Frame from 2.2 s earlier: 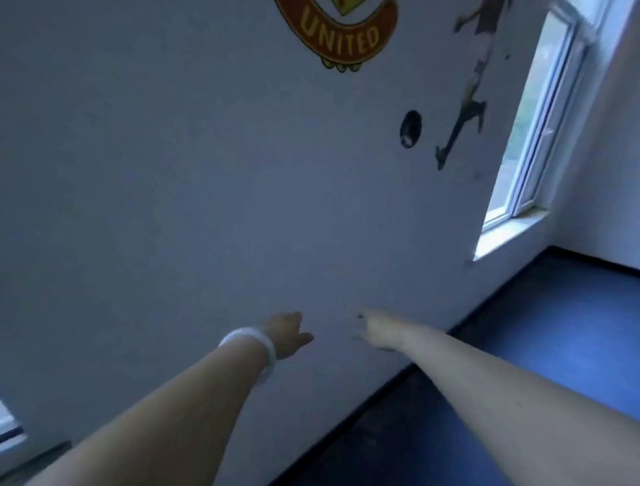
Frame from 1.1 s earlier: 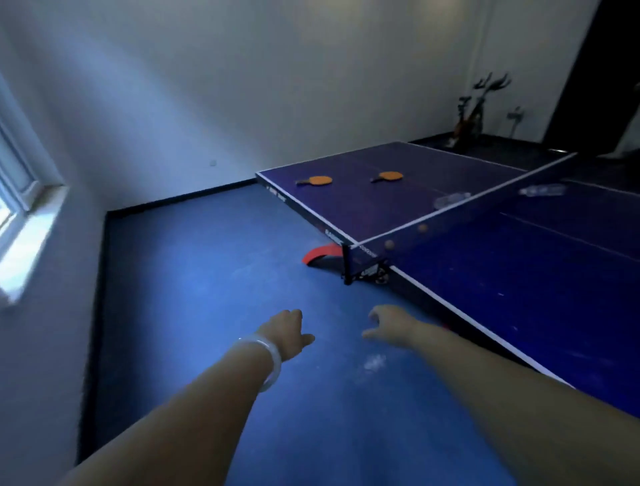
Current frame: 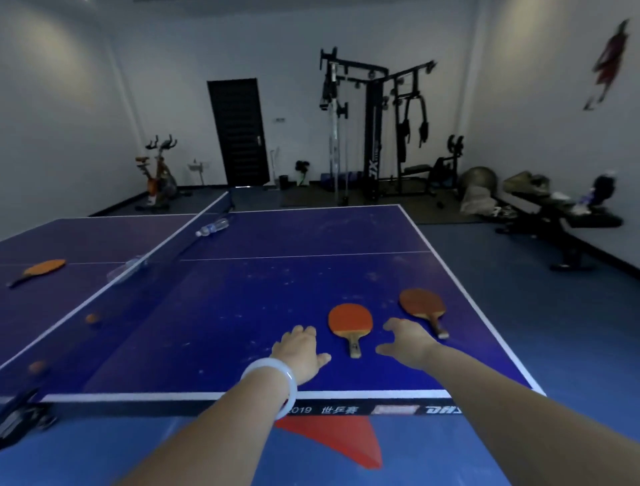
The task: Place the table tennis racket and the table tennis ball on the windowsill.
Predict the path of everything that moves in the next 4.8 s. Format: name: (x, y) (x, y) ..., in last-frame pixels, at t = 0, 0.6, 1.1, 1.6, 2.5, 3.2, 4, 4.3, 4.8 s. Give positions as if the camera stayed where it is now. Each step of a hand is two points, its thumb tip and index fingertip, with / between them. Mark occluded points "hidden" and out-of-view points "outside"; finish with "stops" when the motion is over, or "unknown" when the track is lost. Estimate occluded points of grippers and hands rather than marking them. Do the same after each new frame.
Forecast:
red table tennis racket: (351, 325) (351, 325) (351, 325) (351, 325) (346, 323) (344, 328) (302, 352) (215, 380) outside
dark reddish-brown table tennis racket: (424, 307) (424, 307) (424, 307) (421, 304) (392, 320) (389, 320) (338, 319) (258, 332) outside
left hand: (328, 352)/(313, 331) (379, 327)/(368, 317) (402, 314)/(384, 305) (407, 336)/(387, 322) (363, 340)/(335, 338) (355, 345)/(347, 349) (322, 372)/(318, 375) (243, 405)/(242, 405) outside
right hand: (377, 346)/(388, 324) (412, 326)/(421, 318) (421, 316)/(431, 303) (426, 325)/(437, 320) (391, 343)/(399, 346) (390, 342)/(398, 345) (357, 341)/(370, 340) (280, 349)/(296, 352) (24, 476)/(44, 480)

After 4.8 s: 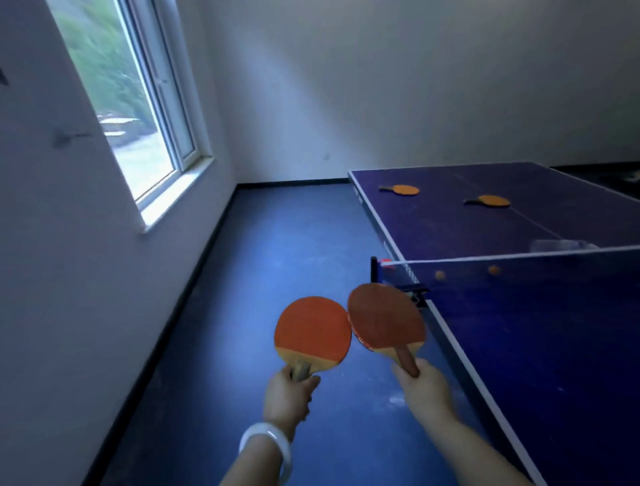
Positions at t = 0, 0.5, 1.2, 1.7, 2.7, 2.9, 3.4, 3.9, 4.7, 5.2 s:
red table tennis racket: (312, 336) (233, 251) (185, 201) (190, 175) (153, 177) (150, 180) (146, 188) (144, 195) stops
dark reddish-brown table tennis racket: (388, 322) (288, 238) (224, 192) (218, 174) (166, 178) (161, 183) (157, 196) (156, 204) (159, 208) (164, 210)
left hand: (314, 382)/(307, 384) (241, 282)/(236, 285) (194, 225)/(189, 226) (198, 195)/(195, 196) (163, 196)/(159, 197) (161, 198)/(159, 201) (159, 205)/(158, 209) (164, 213)/(152, 218) stops
right hand: (396, 366)/(400, 383) (297, 264)/(303, 270) (234, 208)/(238, 211) (227, 187)/(233, 189) (177, 189)/(181, 187) (171, 193)/(176, 192) (163, 206)/(168, 205) (168, 211)/(166, 213) (166, 213)/(163, 215) (172, 213)/(165, 216)

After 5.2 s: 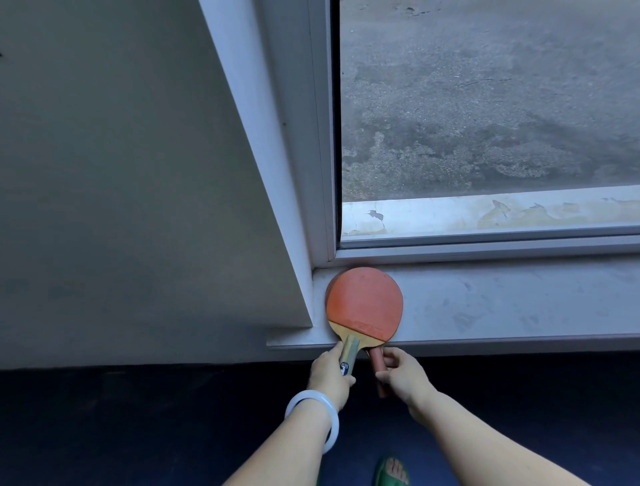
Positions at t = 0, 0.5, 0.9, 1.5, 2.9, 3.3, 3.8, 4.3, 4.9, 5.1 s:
red table tennis racket: (363, 310) (365, 310) (366, 320) (315, 342) hidden hidden hidden hidden hidden hidden
dark reddish-brown table tennis racket: (377, 355) (378, 358) (382, 371) hidden hidden hidden hidden hidden hidden hidden
left hand: (350, 379)/(346, 338) (349, 373)/(337, 335) (342, 364)/(329, 330) outside unknown
right hand: (383, 378)/(377, 354) (386, 370)/(383, 350) (375, 358)/(373, 345) (77, 459)/(69, 433) unknown

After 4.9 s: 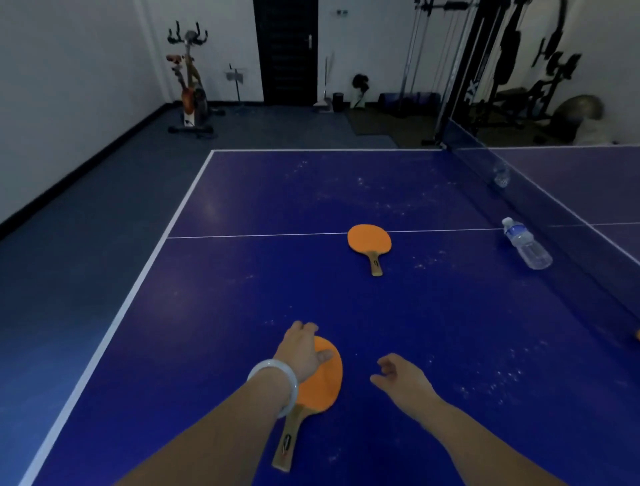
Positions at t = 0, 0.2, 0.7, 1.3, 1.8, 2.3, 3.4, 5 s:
orange table tennis racket: (370, 243) (370, 243) (370, 243) (370, 250) (383, 284) (382, 315) (385, 398) hidden
left hand: (332, 348)/(315, 323) (342, 323)/(324, 302) (351, 304)/(320, 274) (352, 304)/(319, 274) (349, 308)/(320, 276) (330, 336)/(306, 309) (314, 438)/(296, 438) unknown
right hand: (372, 376)/(379, 359) (367, 343)/(374, 329) (369, 279)/(384, 271) (372, 276)/(382, 273) (385, 317)/(387, 317) (383, 344)/(384, 358) (387, 453)/(392, 469) unknown

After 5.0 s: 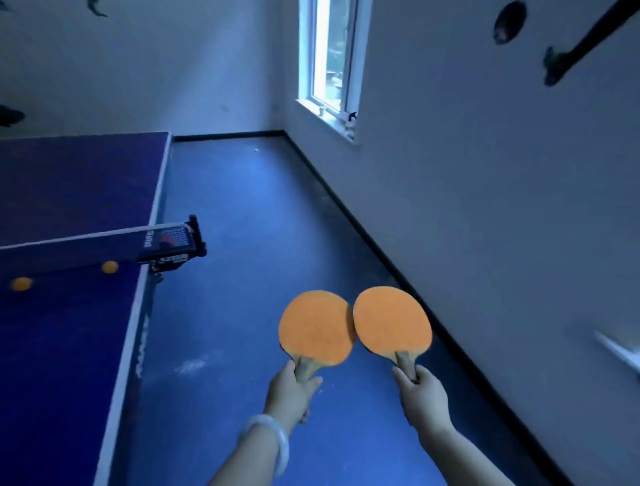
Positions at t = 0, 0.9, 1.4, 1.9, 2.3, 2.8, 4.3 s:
orange table tennis racket: (315, 332) (609, 357) outside outside outside outside outside
orange table tennis racket: (393, 326) outside outside outside outside outside outside
left hand: (316, 379)/(309, 377) (625, 390)/(611, 383) unknown
right hand: (396, 372)/(410, 391) outside outside outside outside outside outside

